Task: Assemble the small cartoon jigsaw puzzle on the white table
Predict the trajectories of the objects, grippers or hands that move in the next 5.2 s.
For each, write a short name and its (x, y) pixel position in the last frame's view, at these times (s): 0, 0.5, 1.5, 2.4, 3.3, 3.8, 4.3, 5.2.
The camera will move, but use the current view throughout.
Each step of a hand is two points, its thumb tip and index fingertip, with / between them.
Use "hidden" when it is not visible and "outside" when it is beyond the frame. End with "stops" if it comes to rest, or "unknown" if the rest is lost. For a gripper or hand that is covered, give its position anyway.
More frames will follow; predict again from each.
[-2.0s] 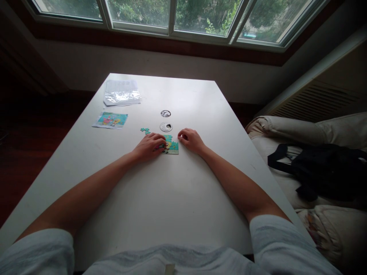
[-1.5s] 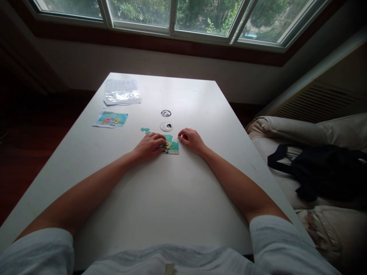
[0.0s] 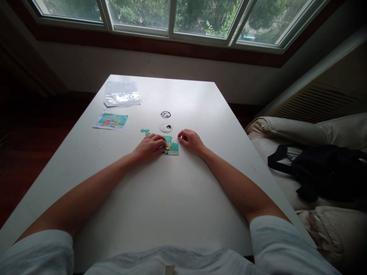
partly assembled cartoon jigsaw puzzle: (166, 146) (166, 146) (162, 154) (160, 153) (160, 161) (160, 162) (160, 162) (158, 159)
small teal jigsaw piece: (147, 131) (147, 131) (147, 131) hidden (161, 138) (164, 139) (165, 139) (172, 141)
small teal jigsaw piece: (143, 131) (143, 131) (143, 131) hidden (158, 142) (158, 142) (157, 142) (156, 140)
left hand: (164, 149)/(167, 147) (164, 149)/(167, 147) (165, 150)/(166, 151) (160, 146)/(162, 137) (157, 142)/(159, 138) (158, 142)/(162, 140) (161, 148)/(163, 140) (154, 135)/(158, 135)
right hand: (180, 139)/(179, 139) (180, 139)/(179, 139) (180, 139)/(179, 139) (180, 139)/(179, 139) (179, 139)/(179, 140) (173, 146)/(167, 139) (171, 147)/(166, 140) (173, 144)/(170, 142)

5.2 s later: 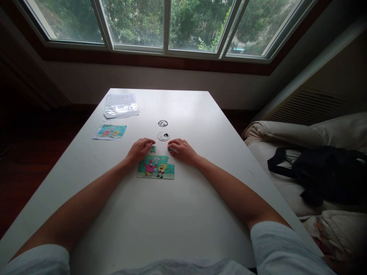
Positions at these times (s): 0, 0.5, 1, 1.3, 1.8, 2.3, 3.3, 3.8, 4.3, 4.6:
small teal jigsaw edge piece: hidden (180, 150) (179, 149) (180, 149) (178, 149) (177, 146) (171, 154) stops
left hand: (151, 144)/(155, 144) (146, 137)/(151, 141) (159, 158)/(163, 153) (161, 165)/(167, 157) (159, 161)/(164, 155) (160, 160)/(164, 154) (160, 163)/(164, 154) (160, 162)/(164, 154) stops
right hand: (171, 152)/(168, 150) (184, 140)/(179, 139) (180, 145)/(178, 146) (181, 151)/(178, 149) (177, 150)/(174, 149) (175, 147)/(173, 147) (171, 154)/(169, 153) (170, 155)/(169, 154) (170, 154)/(169, 154) (175, 147)/(173, 147)

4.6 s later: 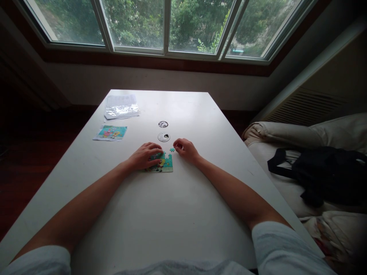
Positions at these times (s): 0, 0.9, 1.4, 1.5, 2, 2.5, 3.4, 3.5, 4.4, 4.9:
left hand: (160, 160)/(164, 154) (149, 147)/(153, 147) (151, 148)/(155, 149) (151, 148)/(156, 149) (151, 148)/(155, 149) (152, 148)/(155, 148) (153, 150)/(158, 149) stops

